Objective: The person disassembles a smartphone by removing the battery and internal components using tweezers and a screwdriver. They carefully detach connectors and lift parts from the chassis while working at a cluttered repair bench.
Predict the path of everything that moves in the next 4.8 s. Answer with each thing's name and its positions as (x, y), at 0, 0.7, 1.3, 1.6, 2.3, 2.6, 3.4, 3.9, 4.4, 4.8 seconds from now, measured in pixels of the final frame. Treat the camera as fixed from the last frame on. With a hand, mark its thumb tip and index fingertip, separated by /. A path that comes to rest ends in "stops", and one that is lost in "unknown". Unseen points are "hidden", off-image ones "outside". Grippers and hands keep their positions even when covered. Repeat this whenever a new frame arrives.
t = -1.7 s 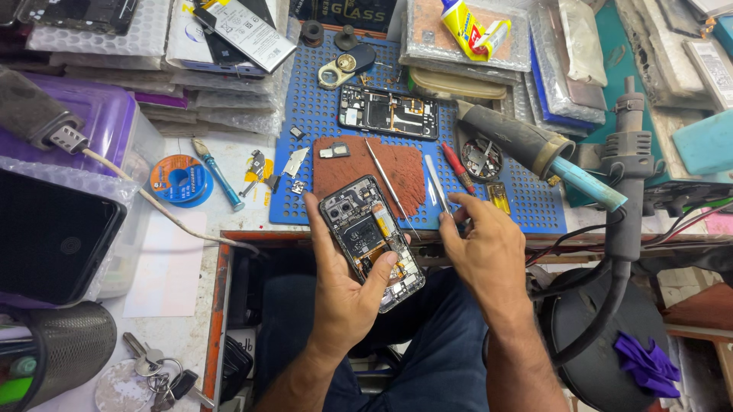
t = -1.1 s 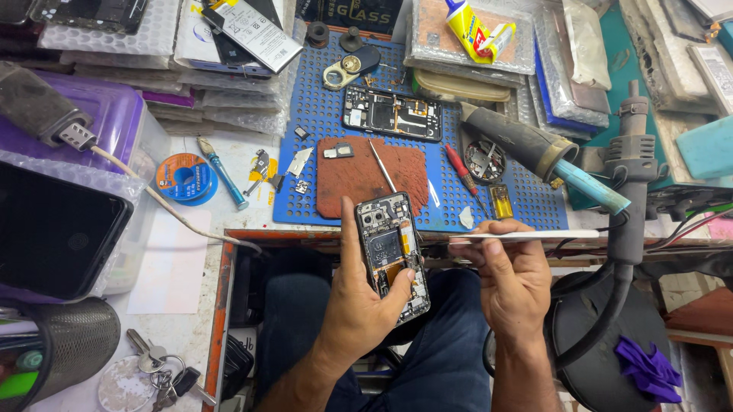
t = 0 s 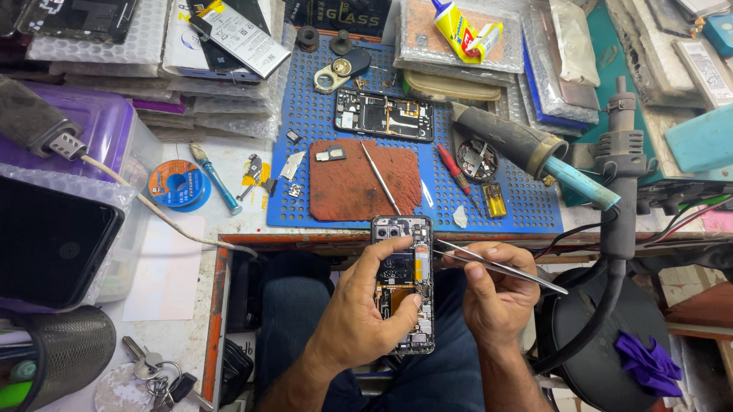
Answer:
opened smartphone with camera lenses and exposed circuit board: (403, 284) (403, 287) (402, 293) (403, 293) (409, 291) (410, 289) (411, 283) (409, 279) (405, 278) (372, 266)
silver metal tweezers: (498, 267) (480, 279) (461, 308) (457, 308) (453, 309) (451, 308) (538, 266) (470, 191) (438, 193) (438, 193)
left hand: (415, 300)/(409, 243) (421, 304)/(414, 264) (419, 312)/(411, 274) (419, 311)/(410, 275) (422, 312)/(405, 256) (423, 309)/(408, 267) (426, 305)/(419, 261) (424, 297)/(421, 249) (419, 298)/(416, 253) (390, 273)/(375, 244)
right hand: (474, 267)/(489, 254) (462, 278)/(474, 264) (434, 293)/(448, 288) (432, 294)/(441, 286) (433, 301)/(436, 296) (435, 302)/(434, 298) (541, 261)/(519, 246) (475, 209)/(479, 184) (458, 180)/(467, 166) (458, 179)/(470, 164)

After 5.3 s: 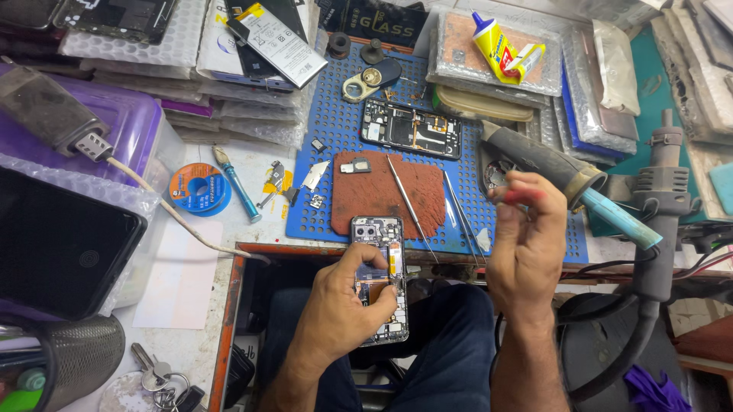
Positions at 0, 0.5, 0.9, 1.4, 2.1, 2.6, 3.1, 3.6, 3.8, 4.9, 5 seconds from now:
red-handled precision screwdriver: (515, 196) (430, 196) (426, 198) (414, 212) (419, 213) (412, 213) (412, 212) (417, 211) (419, 218) (499, 201) (487, 206)
left hand: (393, 288)/(382, 265) (393, 292)/(381, 280) (393, 293)/(381, 282) (392, 293)/(381, 280) (391, 293)/(380, 281) (392, 294)/(381, 281) (391, 294)/(382, 279) (391, 293)/(380, 279) stops
right hand: (498, 207)/(513, 188) (431, 219)/(481, 184) (425, 224)/(465, 184) (411, 227)/(451, 204) (423, 226)/(451, 196) (410, 230)/(441, 196) (411, 234)/(446, 194) (414, 224)/(446, 183) (412, 225)/(447, 190) (492, 202)/(530, 209) (482, 206)/(507, 219)

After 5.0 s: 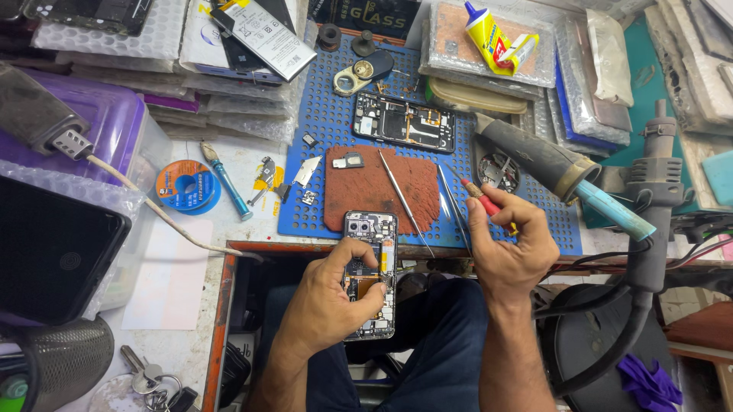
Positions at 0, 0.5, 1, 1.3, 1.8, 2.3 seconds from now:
opened smartphone with camera lenses and exposed circuit board: (369, 275) (371, 275) (371, 275) (372, 275) (379, 285) (380, 293)
silver metal tweezers: (455, 207) (455, 207) (462, 190) (533, 216) (489, 246) (469, 280)
left hand: (383, 288)/(373, 266) (383, 287)/(373, 266) (384, 287)/(374, 266) (383, 290)/(374, 271) (385, 304)/(380, 254) (384, 310)/(366, 210)
right hand: (474, 198)/(499, 210) (460, 226)/(470, 210) (473, 216)/(476, 191) (509, 216)/(502, 204) (447, 241)/(467, 227) (437, 263)/(452, 256)

